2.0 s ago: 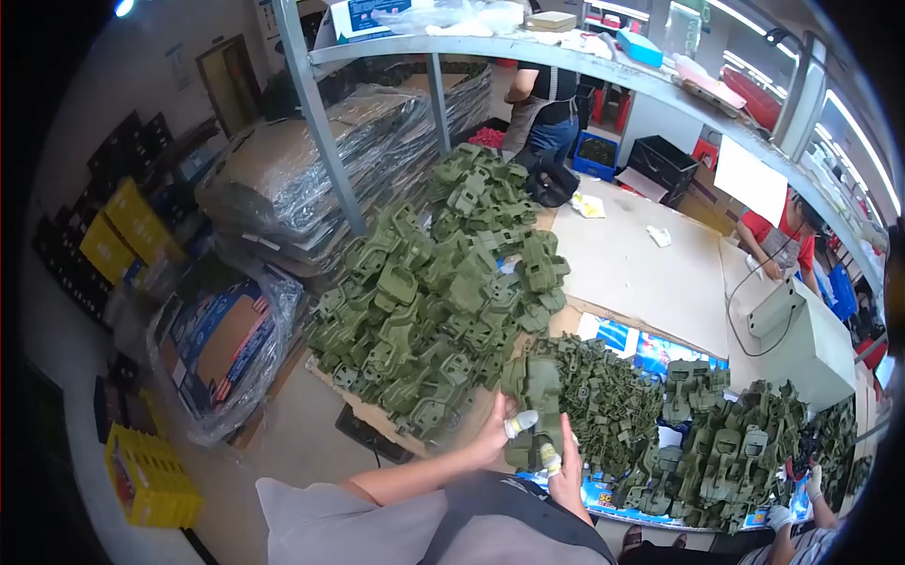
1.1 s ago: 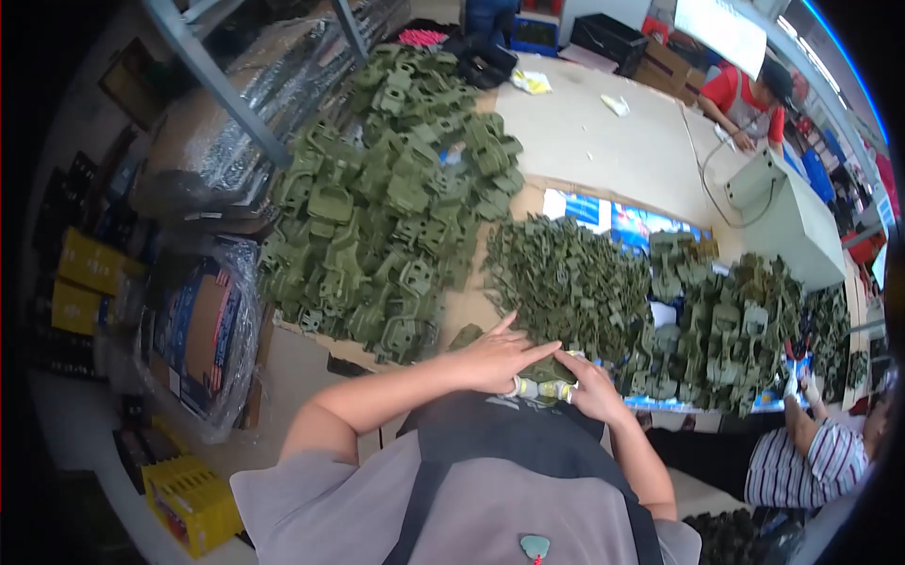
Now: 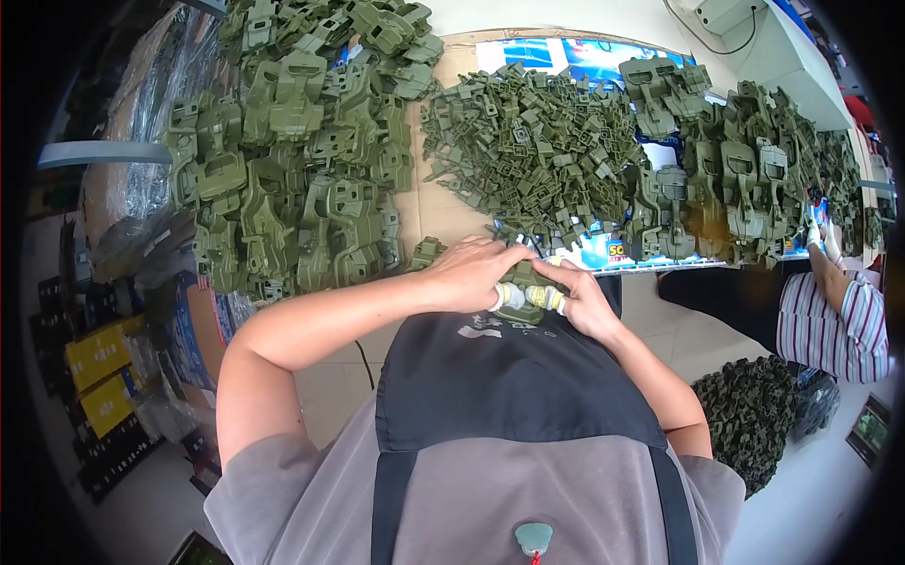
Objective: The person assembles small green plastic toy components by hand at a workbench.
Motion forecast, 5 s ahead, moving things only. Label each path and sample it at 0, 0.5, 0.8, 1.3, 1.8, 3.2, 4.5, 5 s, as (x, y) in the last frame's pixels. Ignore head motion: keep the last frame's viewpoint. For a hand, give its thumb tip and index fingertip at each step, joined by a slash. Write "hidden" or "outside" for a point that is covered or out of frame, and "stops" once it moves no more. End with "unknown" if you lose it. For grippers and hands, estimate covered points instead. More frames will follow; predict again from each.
green plastic toy vehicle body: (501, 281) (524, 274) (482, 260) (486, 259) (444, 262) (687, 142) (715, 156) (741, 183)
left hand: (505, 291)/(525, 253) (488, 292)/(493, 232) (483, 294)/(473, 234) (491, 302)/(457, 263) (406, 288)/(375, 227) (459, 202)/(430, 143) (319, 128)/(282, 100) (297, 142)/(283, 108)
right hand: (535, 297)/(534, 263) (580, 295)/(575, 257) (500, 276)/(473, 229) (501, 264)/(444, 263) (431, 282)/(423, 174) (706, 198)/(735, 176) (711, 167)/(721, 135) (579, 87)/(581, 76)

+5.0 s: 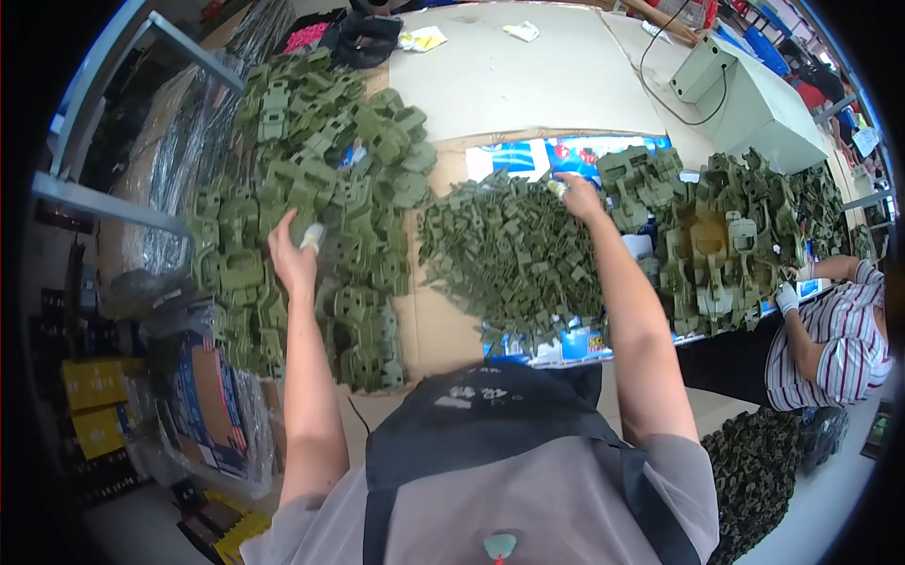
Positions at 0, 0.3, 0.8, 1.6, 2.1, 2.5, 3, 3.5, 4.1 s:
green plastic toy upper shell: (300, 209) (298, 213) (431, 243) (447, 310) (523, 272) (523, 258) stops
green plastic toy chassis: (300, 215) (298, 217) (433, 253) (446, 317) (374, 313) (430, 330) (443, 333) (465, 341) (466, 351)
small green plastic clip: hidden hidden hidden hidden hidden (585, 276) (579, 278) (509, 305) (511, 323)
left hand: (304, 245)/(291, 213) (299, 256)/(278, 236) (377, 263)/(382, 240) (464, 354)/(412, 288) (395, 336)/(341, 300) (412, 310)/(446, 293) (443, 313)/(458, 285) (488, 334)/(484, 287) (502, 364)/(508, 308)
right hand: (553, 186)/(555, 174) (537, 194)/(533, 182) (543, 219)/(524, 192) (468, 354)/(481, 295) (531, 316)/(556, 262) (583, 289)/(586, 268) (584, 290)/(587, 273) (541, 329)/(523, 310) (541, 341)/(521, 322)

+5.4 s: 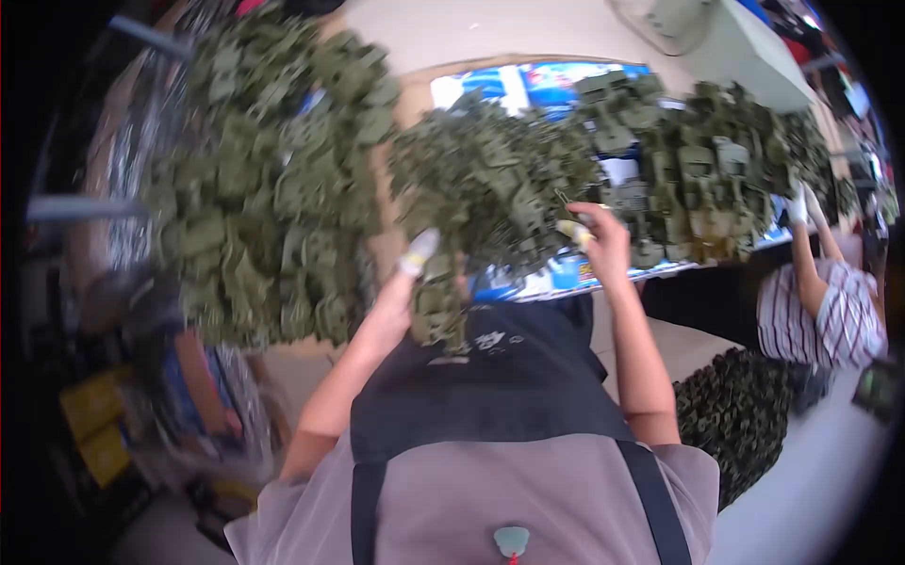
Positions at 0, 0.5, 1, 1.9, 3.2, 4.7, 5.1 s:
green plastic toy upper shell: (512, 177) (512, 177) (512, 177) (461, 212) (449, 255) (462, 299) (444, 309)
green plastic toy chassis: (438, 275) (445, 293) (447, 299) (429, 255) (446, 267) (461, 308) (443, 318)
small green plastic clip: (568, 209) (467, 331) (468, 336) hidden hidden hidden hidden
left hand: (420, 238)/(448, 247) (460, 245)/(466, 236) (466, 252)/(471, 244) (440, 244)/(407, 209) (437, 264)/(377, 195) (426, 324)/(424, 234) (439, 336)/(428, 278)
right hand: (571, 232)/(570, 210) (504, 331)/(472, 326) (501, 332)/(472, 330) (491, 254)/(499, 208) (488, 285)/(484, 230) (524, 314)/(512, 276) (443, 329)/(424, 274)

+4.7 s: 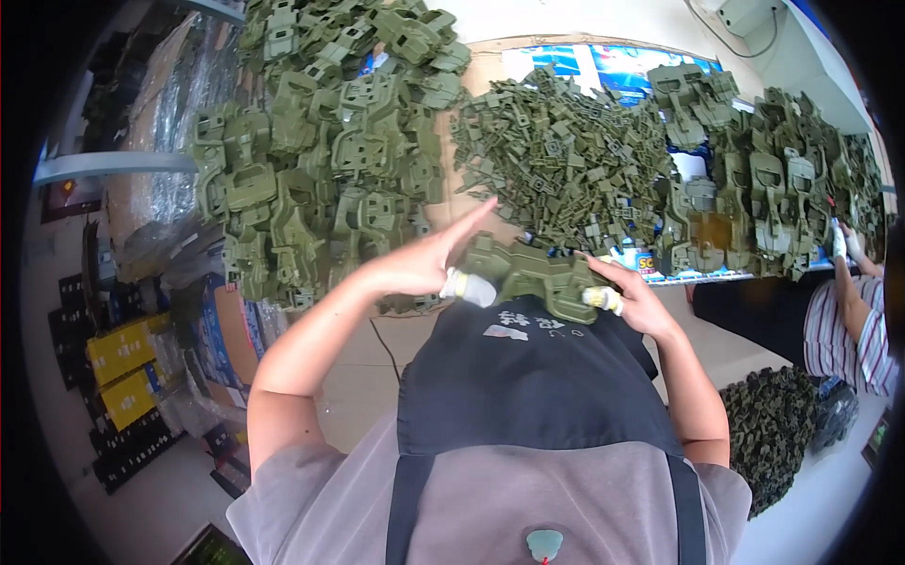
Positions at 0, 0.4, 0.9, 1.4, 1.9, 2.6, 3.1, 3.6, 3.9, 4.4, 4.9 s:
green plastic toy upper shell: (532, 274) (512, 282) (531, 284) (563, 238) (570, 240) (710, 222) (704, 213) stops
green plastic toy chassis: (529, 284) (510, 291) (529, 295) (563, 248) (569, 255) (709, 228) (705, 219) stops
green plastic toy upper shell: hidden hidden hidden hidden hidden hidden (348, 167) (431, 154) (513, 213) (514, 242) (554, 149)
green plastic toy chassis: hidden hidden hidden hidden hidden hidden (355, 171) (433, 162) (500, 222) (503, 254) (448, 228)
left hand: (490, 296)/(499, 200) (499, 310)/(495, 247) (511, 308)/(510, 244) (536, 266)/(535, 192) (506, 301)/(439, 163) (480, 236)/(468, 187) (393, 171)/(360, 131) (407, 185)/(402, 166) (451, 223)/(409, 144) (518, 308)/(473, 202) (390, 218)/(462, 200)
right hand: (588, 299)/(581, 258) (504, 303)/(493, 243) (553, 286)/(506, 238) (576, 279)/(588, 191) (614, 286)/(632, 210) (705, 251)/(729, 252) (699, 268)/(736, 243) (575, 231)/(574, 167) (539, 267)/(542, 188) (545, 297)/(542, 215) (564, 187)/(583, 145)

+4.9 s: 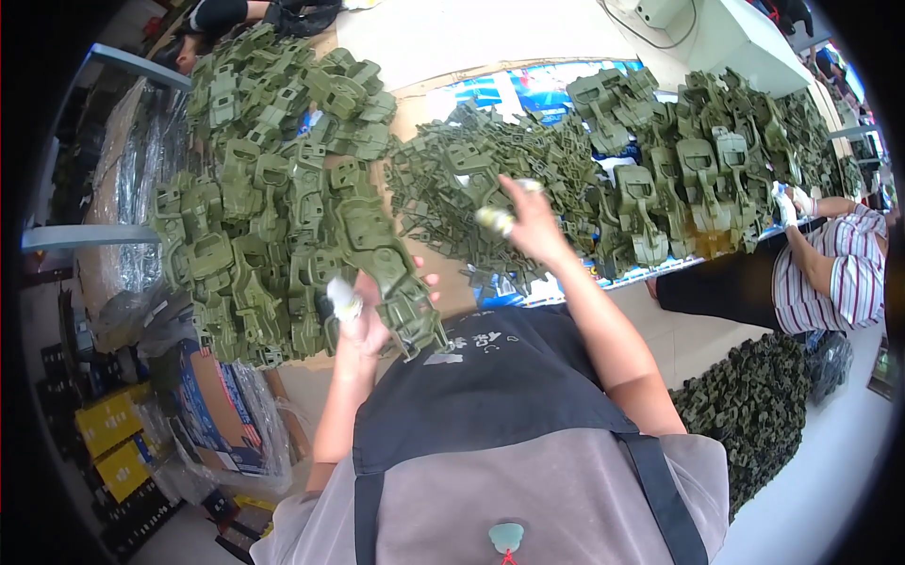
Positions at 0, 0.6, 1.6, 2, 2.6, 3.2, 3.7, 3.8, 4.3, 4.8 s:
green plastic toy upper shell: (478, 184) (481, 187) (481, 187) (481, 187) (481, 187) (481, 187) (481, 187) (481, 187) (490, 180) (412, 248)
green plastic toy chassis: (387, 275) (403, 282) (436, 317) (443, 318) (397, 276) (455, 298) (456, 306) (454, 304) (403, 256) (407, 261)
small green plastic clip: hidden (558, 167) (473, 272) (480, 284) hidden hidden hidden hidden hidden hidden
small green plastic clip: hidden hidden hidden hidden (568, 222) (478, 329) (474, 344) (472, 343) hidden hidden
left hand: (334, 274)/(399, 247) (386, 254)/(410, 240) (459, 315)/(466, 269) (468, 323)/(478, 280) (379, 242)/(402, 245) (458, 259)/(469, 250) (461, 266)/(467, 258) (458, 266)/(463, 258) (411, 251)/(386, 223) (425, 244)/(401, 225)
right hand: (496, 216)/(509, 174) (559, 180)/(561, 162) (516, 289)/(478, 273) (519, 304)/(483, 283) (577, 243)/(568, 228) (521, 333)/(485, 327) (516, 332)/(476, 334) (508, 330)/(476, 332) (527, 223)/(527, 180) (473, 309)/(466, 260)

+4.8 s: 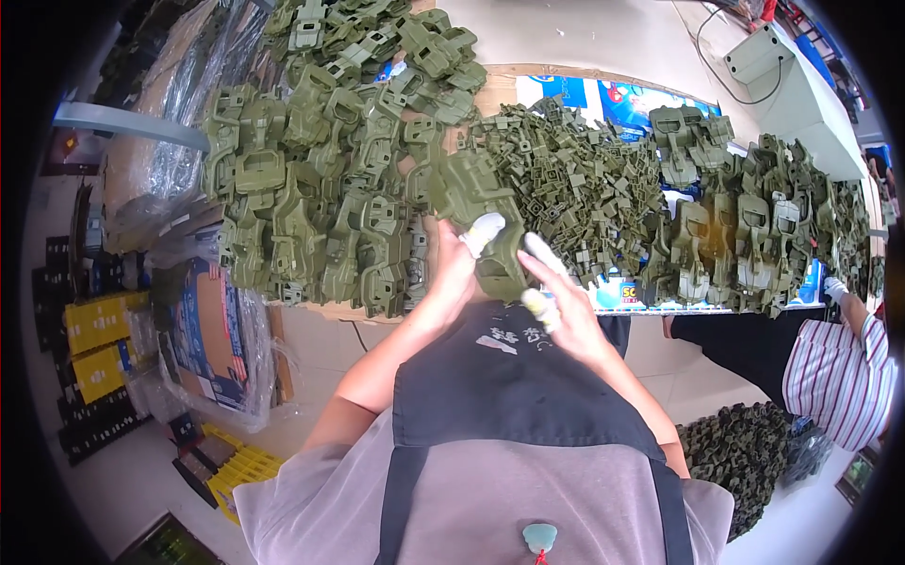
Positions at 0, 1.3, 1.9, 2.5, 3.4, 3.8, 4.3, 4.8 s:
green plastic toy upper shell: (484, 219) (522, 303) (536, 289) (532, 296) (592, 310) (638, 285) (777, 192) (749, 178)
green plastic toy chassis: (474, 230) (524, 309) (535, 294) (533, 302) (613, 323) (655, 298) (777, 197) (750, 184)
green plastic toy vehicle body: hidden (389, 255) (389, 255) (389, 255) (389, 255) (389, 255) (371, 246) (356, 238)
left hand: (496, 219)/(474, 194) (524, 317)/(546, 283) (501, 314)/(501, 258) (500, 315)/(508, 271) (540, 312)/(559, 257) (510, 298)/(509, 199) (420, 184)/(389, 134) (402, 258)/(380, 202)
right hand: (528, 295)/(534, 246) (554, 324)/(549, 293) (592, 300)/(599, 245) (550, 299)/(510, 252) (564, 320)/(573, 250) (609, 334)/(632, 270) (775, 211)/(794, 191) (746, 186)/(759, 155)

